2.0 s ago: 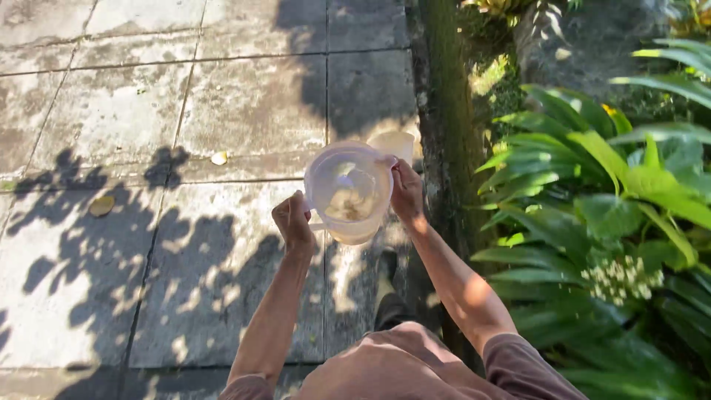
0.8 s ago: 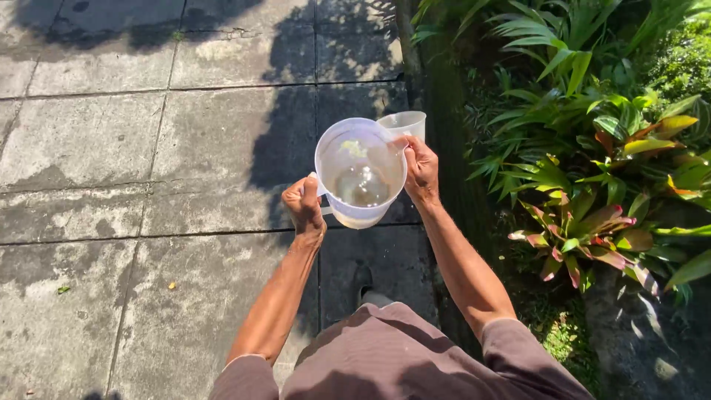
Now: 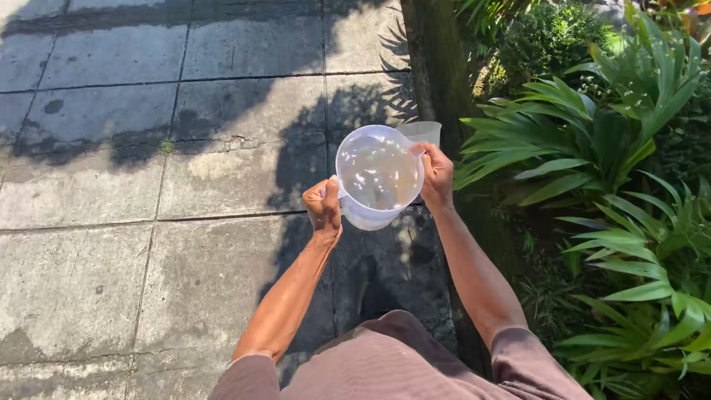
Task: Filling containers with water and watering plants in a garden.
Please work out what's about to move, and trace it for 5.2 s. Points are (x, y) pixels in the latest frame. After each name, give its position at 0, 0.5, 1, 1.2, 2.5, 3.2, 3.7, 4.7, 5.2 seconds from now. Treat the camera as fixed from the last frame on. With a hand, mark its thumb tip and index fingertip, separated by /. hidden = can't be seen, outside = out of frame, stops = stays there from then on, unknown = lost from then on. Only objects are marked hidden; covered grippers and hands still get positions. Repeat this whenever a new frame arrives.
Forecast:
large translucent plastic pitcher: (378, 176) (362, 6) outside outside outside outside outside outside outside
small translucent plastic cup: (421, 137) outside outside outside outside outside outside outside outside
left hand: (333, 179)/(330, 202) (329, 5)/(326, 23) outside outside outside outside outside outside outside
right hand: (420, 154)/(411, 152) outside outside outside outside outside outside outside outside

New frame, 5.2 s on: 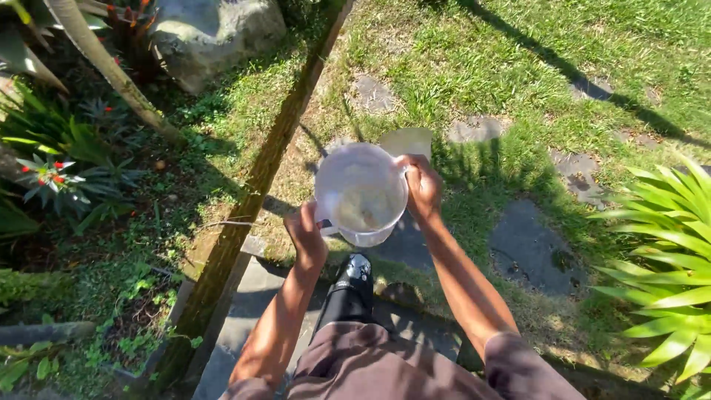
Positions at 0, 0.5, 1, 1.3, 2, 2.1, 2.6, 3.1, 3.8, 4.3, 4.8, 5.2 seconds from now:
large translucent plastic pitcher: (361, 193) (414, 25) outside outside outside outside outside outside outside outside outside outside
small translucent plastic cup: (408, 144) outside outside outside outside outside outside outside outside outside outside outside
left hand: (310, 204)/(317, 223) (366, 31)/(363, 52) outside outside outside outside outside outside outside outside outside outside
right hand: (410, 162)/(403, 159) (464, 2)/(453, 3) outside outside outside outside outside outside outside outside outside outside

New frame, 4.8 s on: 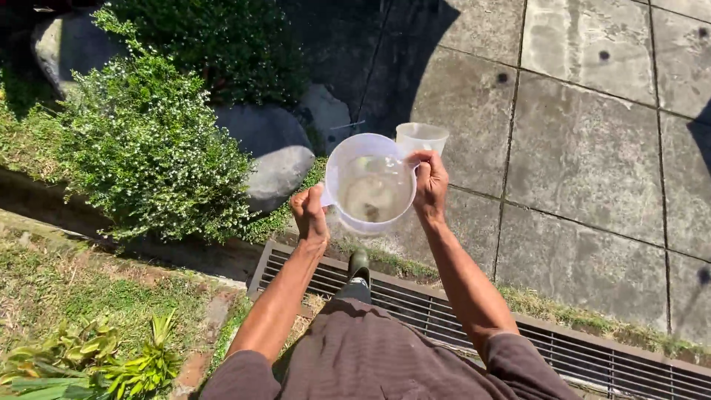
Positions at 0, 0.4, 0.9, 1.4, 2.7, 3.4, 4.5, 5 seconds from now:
large translucent plastic pitcher: (370, 183) (385, 60) outside outside outside outside outside outside
small translucent plastic cup: (422, 140) (422, 18) outside outside outside outside outside outside
left hand: (319, 189)/(320, 211) (343, 66)/(345, 86) outside outside outside outside outside outside
right hand: (424, 167)/(412, 163) (427, 37)/(417, 35) outside outside outside outside outside outside

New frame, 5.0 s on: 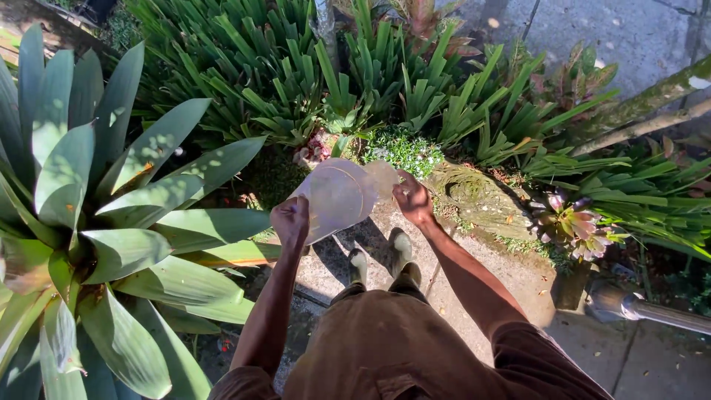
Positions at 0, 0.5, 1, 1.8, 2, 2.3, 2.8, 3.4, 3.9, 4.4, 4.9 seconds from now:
large translucent plastic pitcher: (336, 198) (345, 178) (374, 172) (389, 162) (391, 162) (397, 165) (386, 163) (327, 155) (268, 160) (248, 158) (257, 152)
small translucent plastic cup: (381, 180) (406, 146) (460, 148) (473, 133) (472, 125) (493, 127) (481, 117) (358, 131) (309, 122) (312, 87) (305, 64)
left hand: (300, 196)/(300, 216) (305, 194)/(313, 214) (336, 182)/(343, 202) (348, 174)/(356, 193) (350, 174)/(357, 192) (356, 174)/(362, 193) (349, 176)/(357, 193) (305, 157)/(309, 175) (240, 181)/(252, 197) (218, 184)/(232, 198) (228, 176)/(237, 193)
right hand: (396, 189)/(397, 171) (418, 146)/(422, 134) (463, 142)/(473, 137) (474, 132)/(485, 123) (472, 127)/(482, 118) (482, 132)/(495, 120) (491, 115)/(501, 107) (369, 135)/(371, 118) (320, 116)/(321, 106) (309, 88)/(313, 73) (300, 75)/(302, 56)

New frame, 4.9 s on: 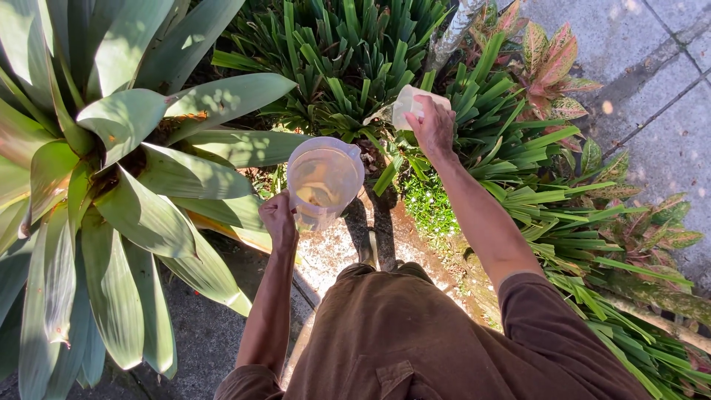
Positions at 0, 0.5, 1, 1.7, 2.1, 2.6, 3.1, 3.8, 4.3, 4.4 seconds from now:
large translucent plastic pitcher: (324, 180) (339, 178) (366, 179) (479, 242) (539, 325) (573, 374) (617, 383) (635, 389) outside outside
small translucent plastic cup: (417, 108) (453, 92) (486, 111) (522, 254) (538, 315) (614, 398) outside outside outside outside
left hand: (284, 191)/(286, 214) (298, 185)/(300, 207) (325, 180)/(324, 202) (454, 229)/(436, 240) (517, 292)/(495, 295) (567, 336)/(545, 333) (616, 346)/(592, 345) (637, 350)/(616, 346) (631, 368)/(614, 371) (639, 381)/(619, 383)
right hand: (405, 116)/(418, 98) (421, 113)/(432, 90) (482, 117)/(508, 105) (487, 267)/(494, 260) (504, 308)/(514, 299) outside outside outside outside outside

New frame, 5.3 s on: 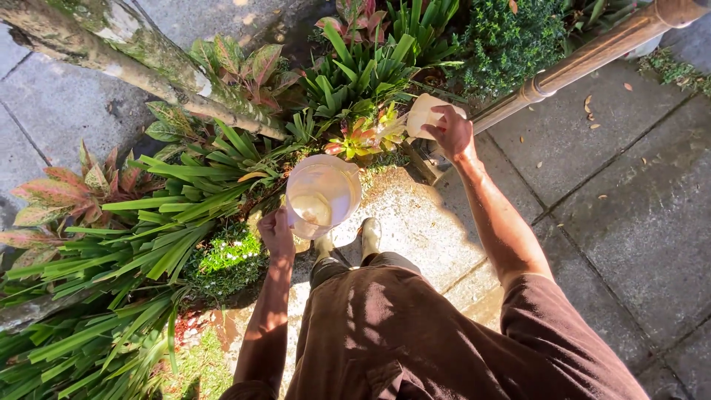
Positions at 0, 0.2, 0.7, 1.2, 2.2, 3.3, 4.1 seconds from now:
large translucent plastic pitcher: (322, 194) (326, 194) (337, 182) (337, 161) (338, 178) (330, 181) (329, 185)
small translucent plastic cup: (431, 117) (431, 103) (417, 105) (431, 58) (338, 176) (435, 95) (425, 87)
left hand: (280, 209)/(288, 227) (284, 208)/(289, 228) (297, 190)/(302, 210) (298, 164)/(297, 186) (309, 183)/(307, 200) (298, 203)/(308, 220) (298, 210)/(310, 225)
right hand: (421, 127)/(436, 108) (419, 116)/(433, 95) (405, 116)/(411, 96) (405, 95)/(412, 66) (331, 203)/(322, 190) (430, 99)/(448, 84) (422, 90)/(437, 74)

